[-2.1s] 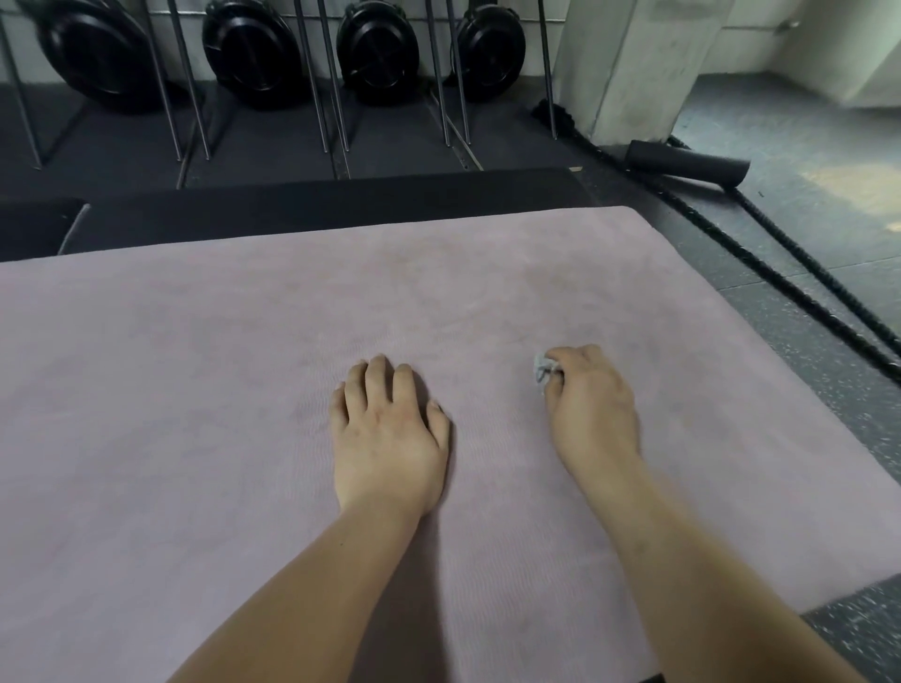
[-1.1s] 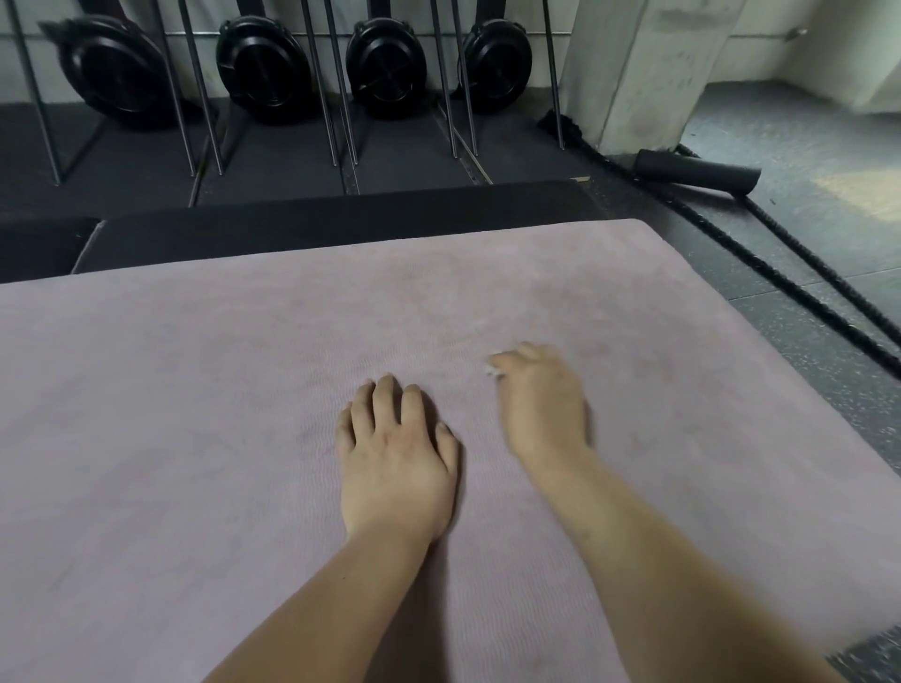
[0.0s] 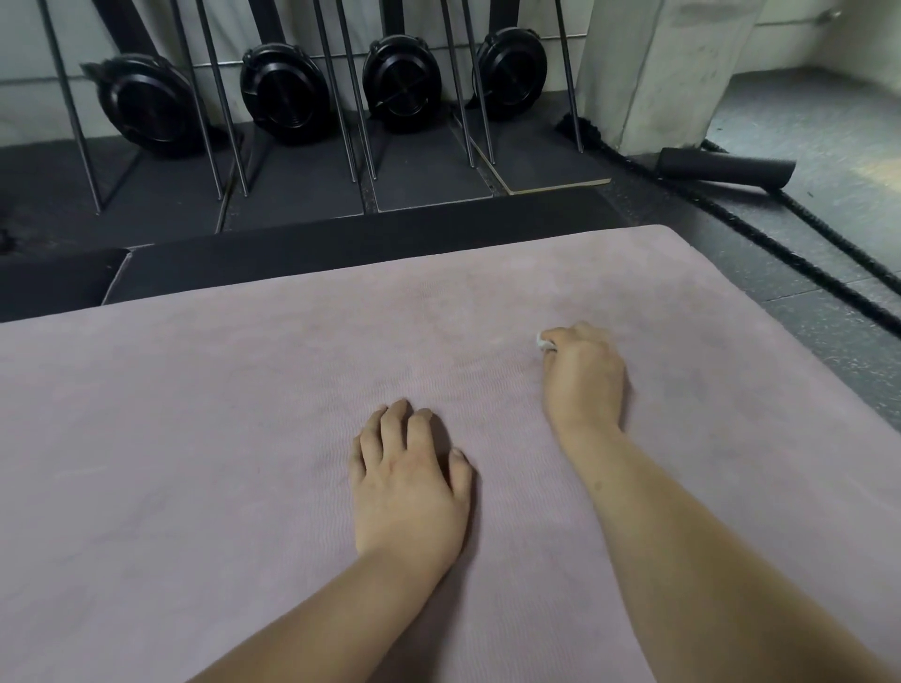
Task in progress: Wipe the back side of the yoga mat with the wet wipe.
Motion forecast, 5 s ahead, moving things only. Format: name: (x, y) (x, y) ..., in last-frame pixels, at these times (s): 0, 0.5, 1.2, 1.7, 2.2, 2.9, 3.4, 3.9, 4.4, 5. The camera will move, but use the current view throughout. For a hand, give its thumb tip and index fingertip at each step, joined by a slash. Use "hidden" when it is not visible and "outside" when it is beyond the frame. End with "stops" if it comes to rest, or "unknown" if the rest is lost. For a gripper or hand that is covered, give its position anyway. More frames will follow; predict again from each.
crumpled white wet wipe: (545, 342) (566, 333) (548, 301) (525, 277) (479, 258) (524, 238) (506, 243) (558, 248) (574, 260) (604, 274)
left hand: (451, 454)/(424, 428) (457, 369)/(440, 355) stops
right hand: (557, 364)/(543, 351) (571, 340)/(561, 331) (558, 308)/(548, 303) (542, 280)/(532, 276) (495, 275)/(488, 253) (552, 250)/(550, 235) (531, 262)/(523, 244) (580, 256)/(575, 247) (586, 272)/(592, 260) (636, 281)/(622, 275)

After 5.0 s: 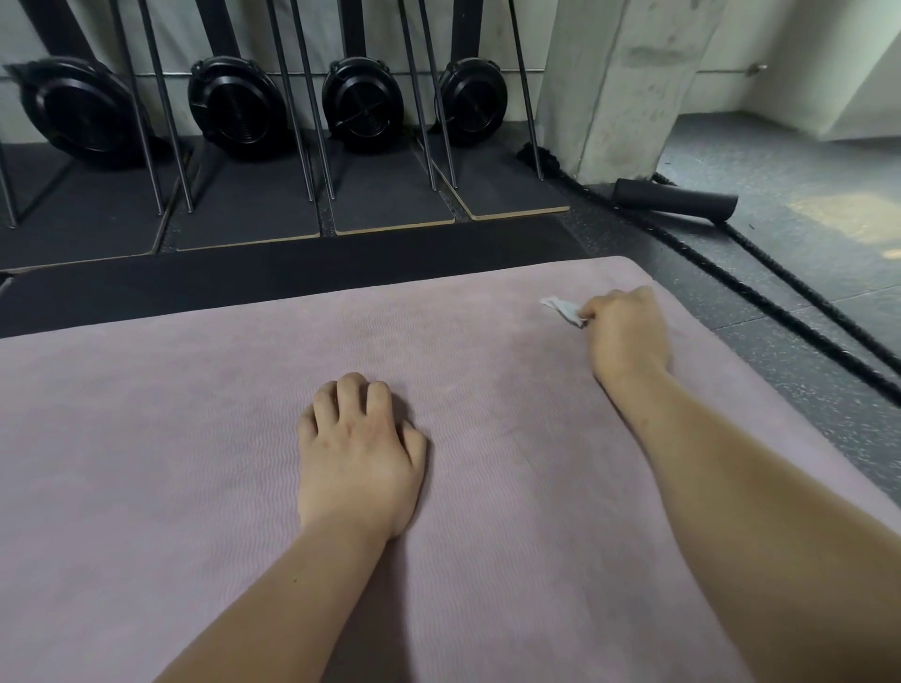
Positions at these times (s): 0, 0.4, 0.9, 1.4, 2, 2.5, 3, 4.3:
crumpled white wet wipe: (567, 311) (517, 321) (538, 320) (505, 349) (592, 338) (615, 356) (567, 370) (613, 407)
left hand: (403, 425)/(379, 413) (402, 427)/(379, 414) (481, 459)/(472, 422) (492, 464)/(478, 436) (491, 464)/(475, 434) stops
right hand: (602, 320)/(586, 313) (531, 332)/(523, 325) (560, 328)/(552, 323) (529, 374)/(522, 370) (611, 356)/(596, 334) (629, 372)/(627, 370) (580, 377)/(579, 383) (623, 421)/(630, 422)

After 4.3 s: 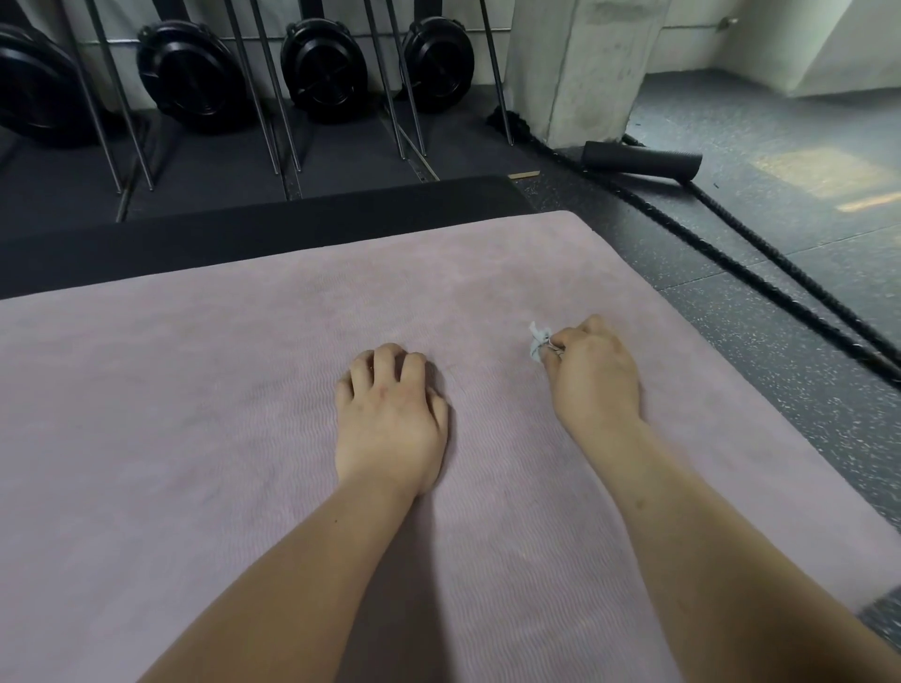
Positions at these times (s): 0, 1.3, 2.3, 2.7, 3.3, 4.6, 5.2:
crumpled white wet wipe: (541, 342) (545, 364) (598, 376) (465, 462) (488, 501) (538, 601) (608, 647)
left hand: (427, 395)/(413, 376) (426, 395)/(410, 375) (426, 423)/(429, 400) (437, 465)/(447, 440) (447, 477)/(453, 447) (454, 471)/(449, 441) (567, 514)/(568, 484)
right hand: (549, 353)/(556, 355) (568, 380)/(559, 371) (601, 394)/(616, 397) (485, 490)/(494, 500) (515, 520)/(519, 534) (556, 632)/(560, 646) (622, 675)/(620, 675)

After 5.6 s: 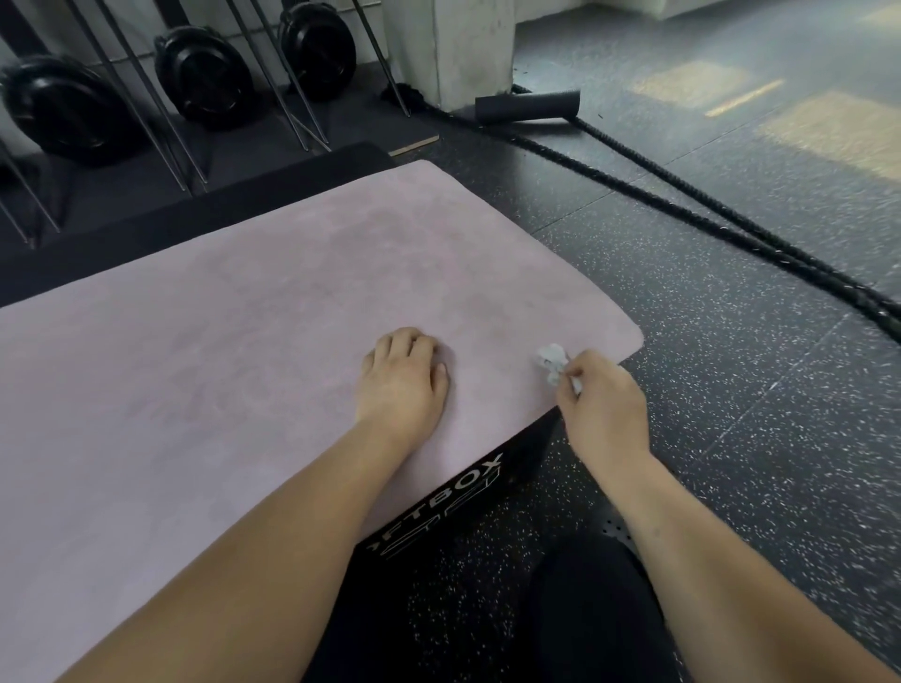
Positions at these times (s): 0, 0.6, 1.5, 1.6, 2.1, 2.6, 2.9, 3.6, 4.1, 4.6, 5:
crumpled white wet wipe: (555, 363) (561, 355) (598, 347) (629, 336) (554, 322) (498, 332) (586, 280) (565, 268) (549, 261) (484, 268) (522, 250)
left hand: (437, 364)/(432, 350) (484, 351)/(468, 329) (500, 344)/(480, 325) (500, 344)/(480, 325) (500, 344)/(481, 324) (490, 343)/(476, 325) (484, 344)/(474, 323) (480, 347)/(470, 335) (480, 347)/(470, 335) (482, 347)/(471, 336) (461, 314)/(457, 314)
right hand: (563, 374)/(571, 379) (565, 361)/(576, 370) (597, 348)/(604, 355) (629, 338)/(635, 346) (567, 330)/(569, 332) (504, 347)/(509, 345) (604, 284)/(606, 292) (581, 274)/(585, 279) (569, 263)/(570, 268) (502, 266)/(503, 266) (541, 249)/(543, 253)

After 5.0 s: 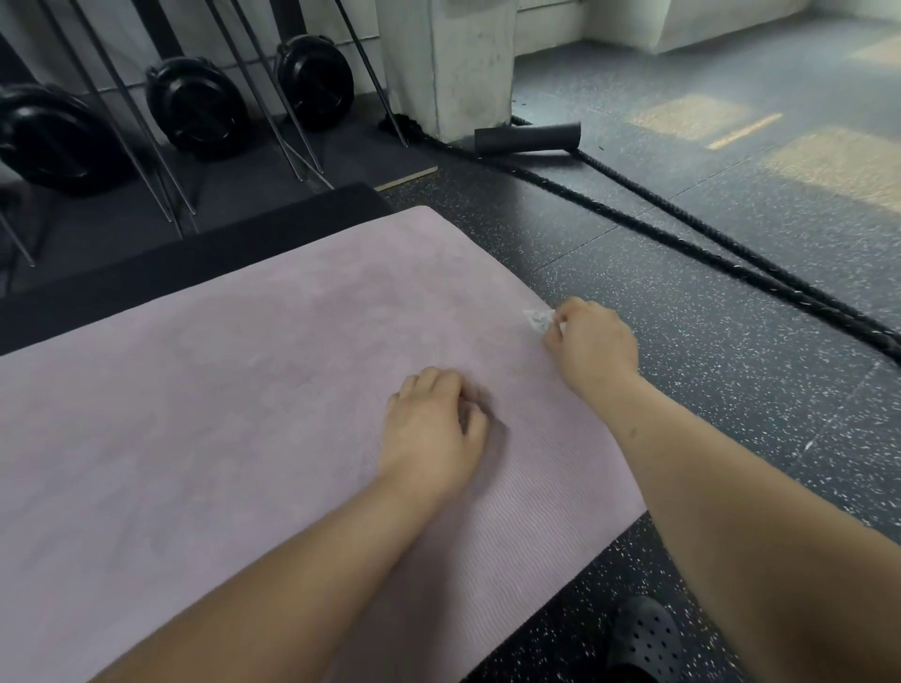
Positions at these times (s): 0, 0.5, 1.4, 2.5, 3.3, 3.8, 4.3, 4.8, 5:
crumpled white wet wipe: (542, 321) (442, 347) (514, 292) (402, 304) (492, 268) (426, 274) (484, 253) (446, 250) (468, 245)
left hand: (472, 414)/(465, 411) (407, 370)/(395, 362) (411, 368)/(396, 360) (412, 370)/(397, 362) (383, 325)/(369, 321) stops
right hand: (565, 321)/(566, 325) (450, 356)/(451, 349) (534, 294)/(534, 300) (413, 311)/(411, 306) (500, 276)/(504, 279) (427, 276)/(433, 280) (503, 260)/(505, 269) (468, 257)/(468, 258) (481, 252)/(485, 258)

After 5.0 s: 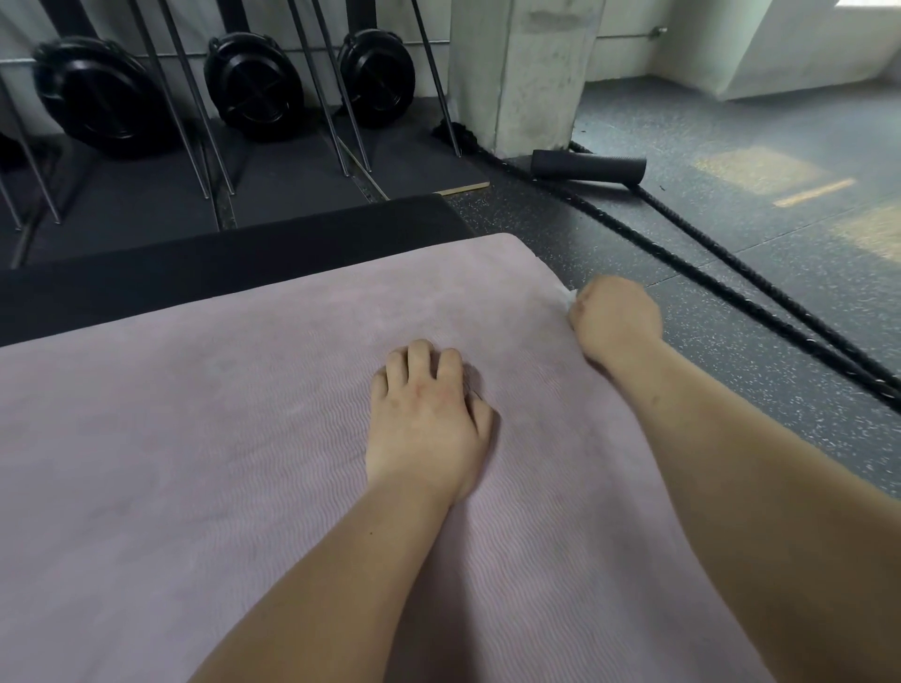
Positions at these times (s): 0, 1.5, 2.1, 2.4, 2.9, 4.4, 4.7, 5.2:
crumpled white wet wipe: (572, 296) (490, 285) (472, 286) (544, 266) (441, 273) (424, 272) (488, 245) (481, 239)
left hand: (470, 395)/(449, 377) (471, 394)/(451, 381) (452, 354)/(437, 349) stops
right hand: (589, 307)/(590, 314) (496, 286)/(496, 289) (476, 296)/(476, 287) (566, 282)/(558, 284) (455, 277)/(454, 271) (438, 278)/(425, 277) (507, 249)/(496, 243) (502, 247)/(481, 236)

